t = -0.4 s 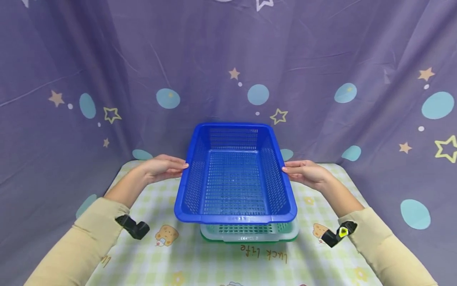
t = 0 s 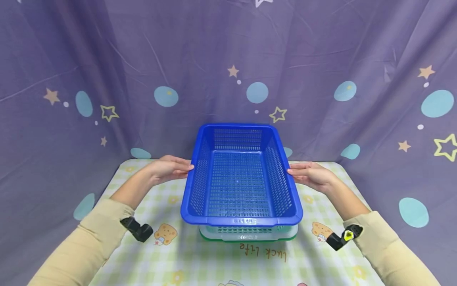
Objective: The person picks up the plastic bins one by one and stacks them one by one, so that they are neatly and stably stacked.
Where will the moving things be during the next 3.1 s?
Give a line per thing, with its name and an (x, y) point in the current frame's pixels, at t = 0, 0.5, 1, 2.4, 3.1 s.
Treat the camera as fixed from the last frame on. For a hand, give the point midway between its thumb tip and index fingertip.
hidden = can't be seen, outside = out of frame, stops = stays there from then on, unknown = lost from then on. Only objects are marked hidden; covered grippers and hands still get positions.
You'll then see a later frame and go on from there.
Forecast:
blue plastic basket: (239, 176) (241, 179) (242, 180) (243, 187) hidden
left hand: (189, 168) (191, 171) (191, 173) (193, 179) unknown
right hand: (282, 169) (284, 172) (284, 174) (282, 180) unknown

